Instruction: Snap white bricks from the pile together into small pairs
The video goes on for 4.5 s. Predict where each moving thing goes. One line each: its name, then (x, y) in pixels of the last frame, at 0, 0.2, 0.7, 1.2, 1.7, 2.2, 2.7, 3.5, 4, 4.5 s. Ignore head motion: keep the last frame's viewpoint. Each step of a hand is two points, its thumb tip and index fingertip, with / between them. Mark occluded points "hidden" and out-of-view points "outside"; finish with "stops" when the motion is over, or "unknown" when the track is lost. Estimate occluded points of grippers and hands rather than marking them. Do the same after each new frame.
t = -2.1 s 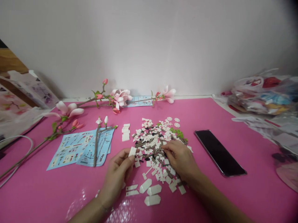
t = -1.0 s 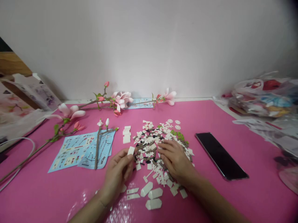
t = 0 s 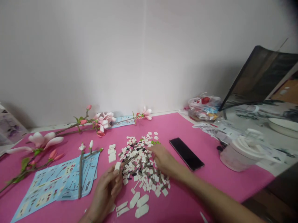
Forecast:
long white curved brick: (118, 166) (118, 167) (119, 168) (120, 170) (124, 172) stops
left hand: (120, 168)/(122, 169) (120, 168)/(122, 170) (121, 170)/(123, 171) (123, 173)/(124, 172) (126, 174)/(128, 172) (126, 174)/(129, 177) (126, 174)/(130, 173) stops
right hand: (156, 155)/(146, 150) (167, 143)/(157, 136) (165, 147)/(155, 142) (166, 152)/(161, 154) (166, 159)/(164, 163) (161, 149)/(155, 147) (153, 157)/(149, 149) (151, 156)/(147, 149) (154, 152)/(148, 148) (153, 152)/(149, 152)

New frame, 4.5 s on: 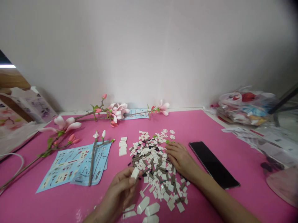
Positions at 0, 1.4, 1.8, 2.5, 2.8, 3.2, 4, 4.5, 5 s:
long white curved brick: (135, 173) (133, 169) (133, 169) (133, 169) (133, 170) (133, 168) (138, 178) (138, 183) (136, 186)
tiny white brick: hidden hidden hidden hidden hidden (148, 154) (145, 177) (143, 180) (143, 185)
left hand: (137, 177)/(141, 176) (135, 173)/(137, 172) (134, 174)/(139, 171) (135, 174)/(139, 171) (135, 174)/(138, 173) (135, 170)/(138, 173) (142, 178)/(144, 182) (146, 183)/(143, 189) (144, 185)/(140, 195)
right hand: (169, 155)/(163, 153) (162, 160)/(156, 159) (152, 144)/(147, 143) (155, 140)/(156, 143) (151, 140)/(154, 142) (148, 152)/(146, 152) (146, 176)/(146, 177) (144, 180)/(145, 181) (144, 184)/(145, 185)

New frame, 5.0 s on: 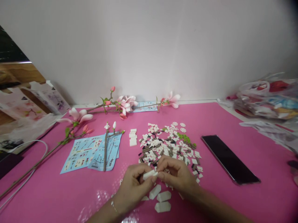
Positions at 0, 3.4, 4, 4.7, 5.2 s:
long white curved brick: (149, 175) (143, 168) (143, 167) (143, 166) (146, 167)
tiny white brick: hidden hidden hidden (159, 143) (157, 168)
left hand: (156, 174)/(153, 183) (149, 166)/(147, 173) (149, 165)/(147, 172) (149, 163)/(151, 169) (152, 165)/(155, 172)
right hand: (157, 174)/(158, 175) (173, 134)/(170, 132) (162, 134)/(162, 137) (161, 142)/(157, 141) (158, 170)/(160, 170)

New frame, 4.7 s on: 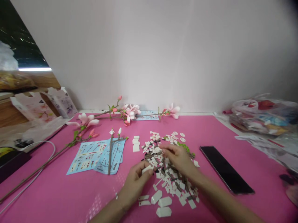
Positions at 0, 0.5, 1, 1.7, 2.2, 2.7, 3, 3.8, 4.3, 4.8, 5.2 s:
long white curved brick: (147, 169) (150, 170) (155, 175) (154, 176) (154, 176) (154, 177) (153, 178) (147, 170) (151, 175) (152, 182) (153, 188)
tiny white brick: (161, 149) (160, 172) (160, 174) (160, 176) hidden hidden hidden hidden hidden hidden hidden
left hand: (153, 167)/(154, 173) (156, 169)/(158, 176) (162, 177)/(164, 180) (160, 176)/(160, 186) (159, 176)/(160, 183) (159, 177)/(158, 189) (158, 176)/(159, 187) (150, 165)/(152, 159) (153, 172)/(152, 175) (154, 178)/(155, 184) (146, 163)/(146, 167)
right hand: (163, 149)/(159, 148) (161, 173)/(162, 174) (161, 174)/(162, 175) (162, 174)/(161, 176) (161, 173)/(161, 178) (161, 176)/(161, 180) (160, 177)/(158, 179) (159, 177)/(159, 183) (160, 176)/(160, 181) (164, 170)/(164, 174) (170, 156)/(168, 160)

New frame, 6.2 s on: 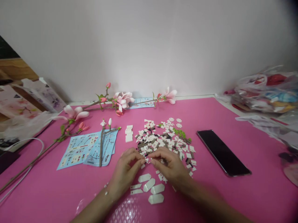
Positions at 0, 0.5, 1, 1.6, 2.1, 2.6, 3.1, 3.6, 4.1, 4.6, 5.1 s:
small white plate brick: (149, 160) (148, 164) (149, 166) (149, 166) (134, 149) (135, 149) (136, 149) (141, 152) (147, 161) (148, 164) (147, 165)
small white clip brick: hidden hidden hidden hidden hidden hidden hidden (154, 160) (151, 162) (150, 164) (150, 165)
left hand: (144, 157)/(145, 164) (145, 160)/(148, 167) (150, 167)/(149, 169) (151, 166)/(149, 170) (136, 148)/(136, 152) (137, 149)/(135, 152) (137, 149)/(138, 145) (141, 154)/(141, 151) (149, 164)/(149, 160) (152, 167)/(149, 166) (149, 167)/(150, 166)
right hand: (152, 159)/(149, 160) (151, 163)/(154, 166) (151, 163)/(152, 167) (150, 166)/(149, 166) (160, 151)/(161, 157) (162, 157)/(161, 163) (160, 160)/(158, 163) (157, 160)/(155, 163) (154, 158)/(152, 165) (154, 161)/(152, 166) (153, 163)/(151, 165)

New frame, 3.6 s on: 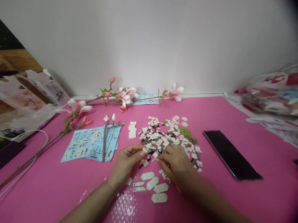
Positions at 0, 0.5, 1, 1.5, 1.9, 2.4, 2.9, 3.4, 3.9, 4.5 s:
small white plate brick: (145, 150) (152, 160) (153, 163) (152, 164) (152, 164) (152, 162) (153, 164) (153, 166) (143, 149) (140, 145)
small white clip brick: (158, 159) (156, 161) (155, 163) (155, 164) (158, 164) (155, 163) (154, 164) (154, 166) (144, 150) (141, 145)
left hand: (145, 152)/(145, 149) (154, 163)/(154, 159) (157, 167)/(154, 165) (153, 167)/(155, 165) (152, 164)/(154, 163) (152, 163)/(154, 161) (154, 166)/(155, 166) (153, 167)/(155, 169) (142, 150)/(142, 148) (141, 147)/(141, 144)
right hand: (161, 159)/(159, 162) (159, 157)/(157, 164) (159, 160)/(157, 166) (158, 162)/(156, 164) (161, 164)/(165, 169) (157, 162)/(154, 163) (157, 164)/(155, 167) (157, 166)/(154, 168) (164, 155)/(163, 160) (169, 167)/(169, 174)

